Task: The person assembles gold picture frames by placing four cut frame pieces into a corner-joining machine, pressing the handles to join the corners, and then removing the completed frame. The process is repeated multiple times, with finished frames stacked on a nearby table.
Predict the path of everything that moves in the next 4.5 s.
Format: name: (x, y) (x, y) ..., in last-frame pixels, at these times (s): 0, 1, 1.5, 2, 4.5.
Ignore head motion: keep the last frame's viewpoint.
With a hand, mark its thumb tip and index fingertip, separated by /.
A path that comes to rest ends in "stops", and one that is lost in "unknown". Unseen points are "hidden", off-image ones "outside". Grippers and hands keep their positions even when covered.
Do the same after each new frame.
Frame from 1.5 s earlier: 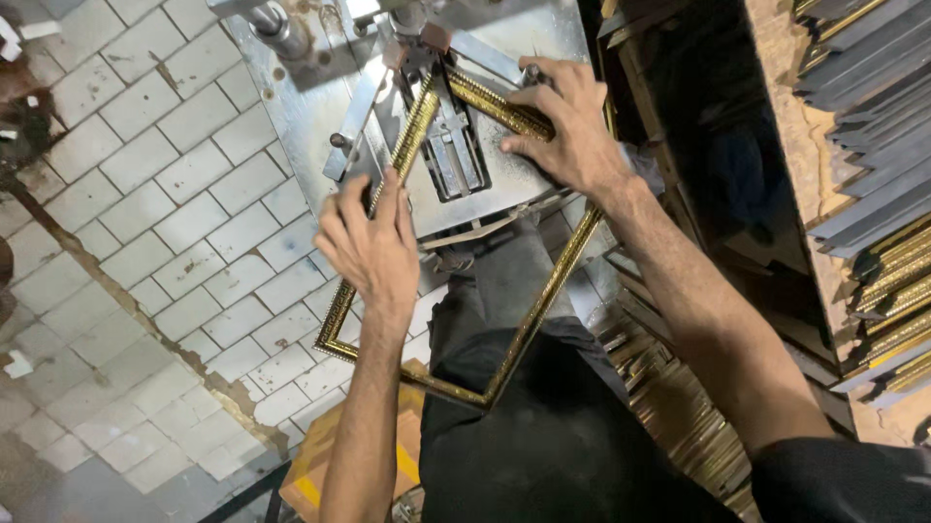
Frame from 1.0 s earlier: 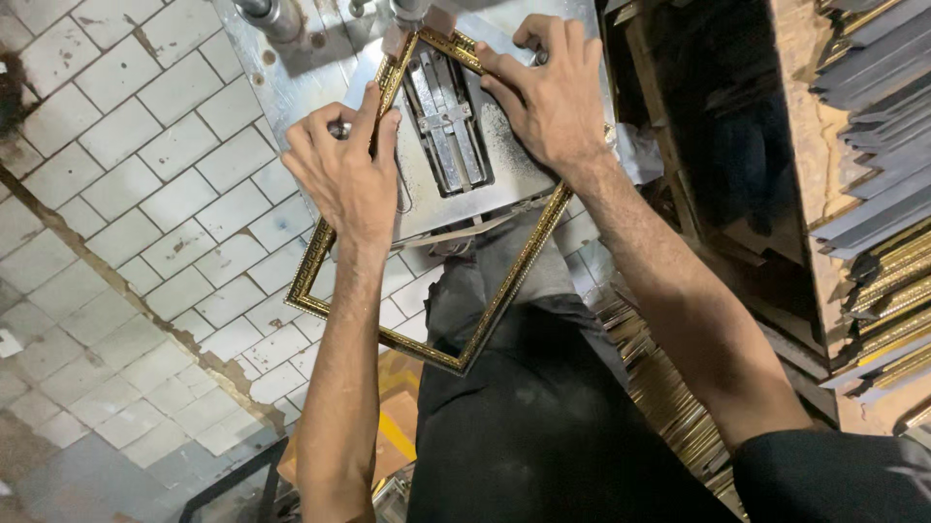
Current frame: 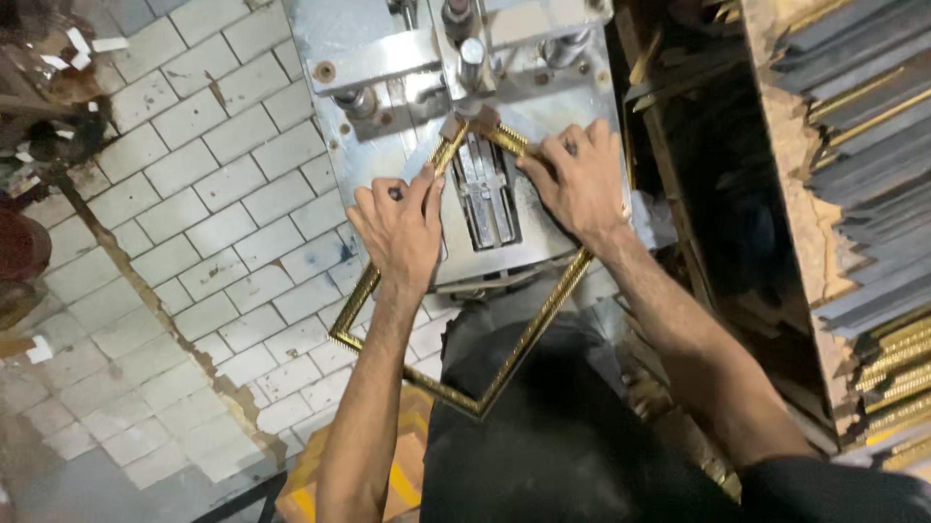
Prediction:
gold picture frame: (477, 264) (579, 197) outside outside hidden
left hand: (437, 189)/(429, 171) (440, 254)/(389, 234) (608, 200)/(587, 144) (654, 116)/(615, 65) outside
right hand: (518, 164)/(537, 155) (617, 314)/(615, 290) outside outside outside

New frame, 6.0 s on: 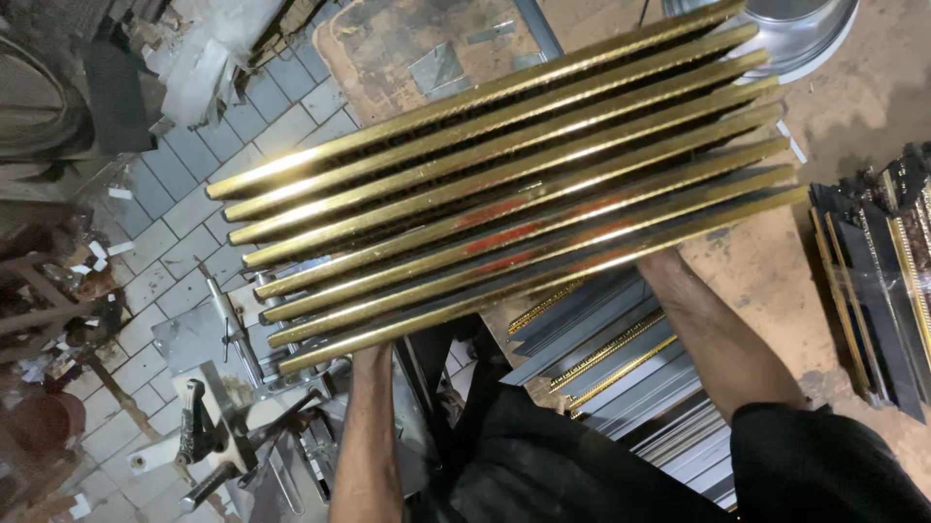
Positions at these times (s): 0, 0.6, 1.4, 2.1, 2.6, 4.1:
stack of gold picture frames: (502, 196) (416, 145) (476, 167) (469, 194) stops
bunch of short gold and grey frame pieces: (626, 363) (626, 363) (626, 363) (626, 363) (626, 363) (602, 322)
left hand: (366, 300)/(370, 260) (343, 265)/(379, 227) (385, 183)/(428, 194) (371, 195)/(398, 186) (450, 430)/(451, 409) (593, 317)/(539, 267)
right hand: (594, 185)/(581, 154) (584, 148)/(561, 127) (580, 100)/(586, 83) (710, 119)/(667, 113) outside/(719, 492) (599, 385)/(666, 351)

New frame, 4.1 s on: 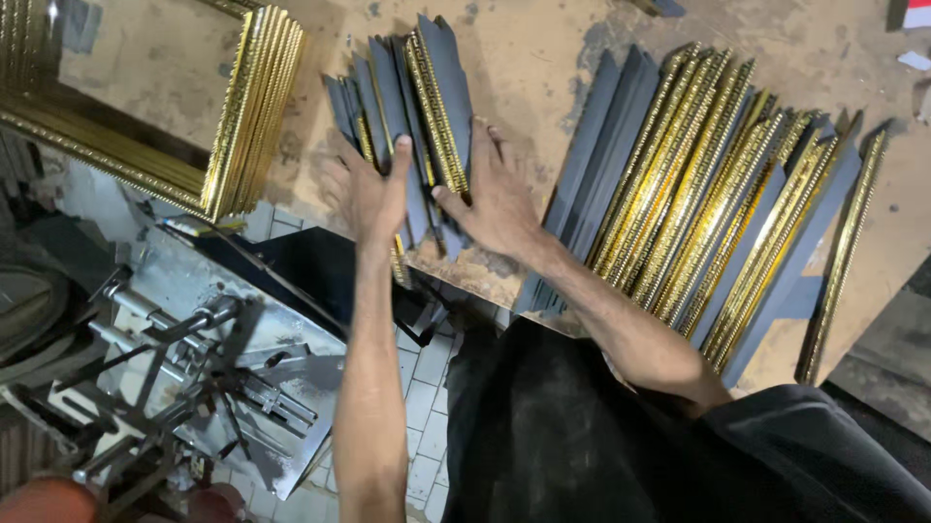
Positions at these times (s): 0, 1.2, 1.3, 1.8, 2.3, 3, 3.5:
short gold frame piece: hidden hidden hidden (382, 140) (364, 252) (276, 411) (251, 387)
long gold frame piece: hidden hidden hidden (734, 259) (803, 295) (417, 412) (347, 343)
left hand: (407, 142)/(329, 132) (449, 189)/(453, 181) (448, 184)/(436, 168) (398, 168)/(389, 169) (382, 287)/(359, 277) (294, 426)/(274, 418) (270, 397)/(250, 395)
right hand: (435, 196)/(484, 121) (413, 116)/(381, 97) (518, 83)/(514, 63) (744, 198)/(786, 178) (926, 180)/(920, 202) (395, 410)/(375, 394) (332, 350)/(311, 342)

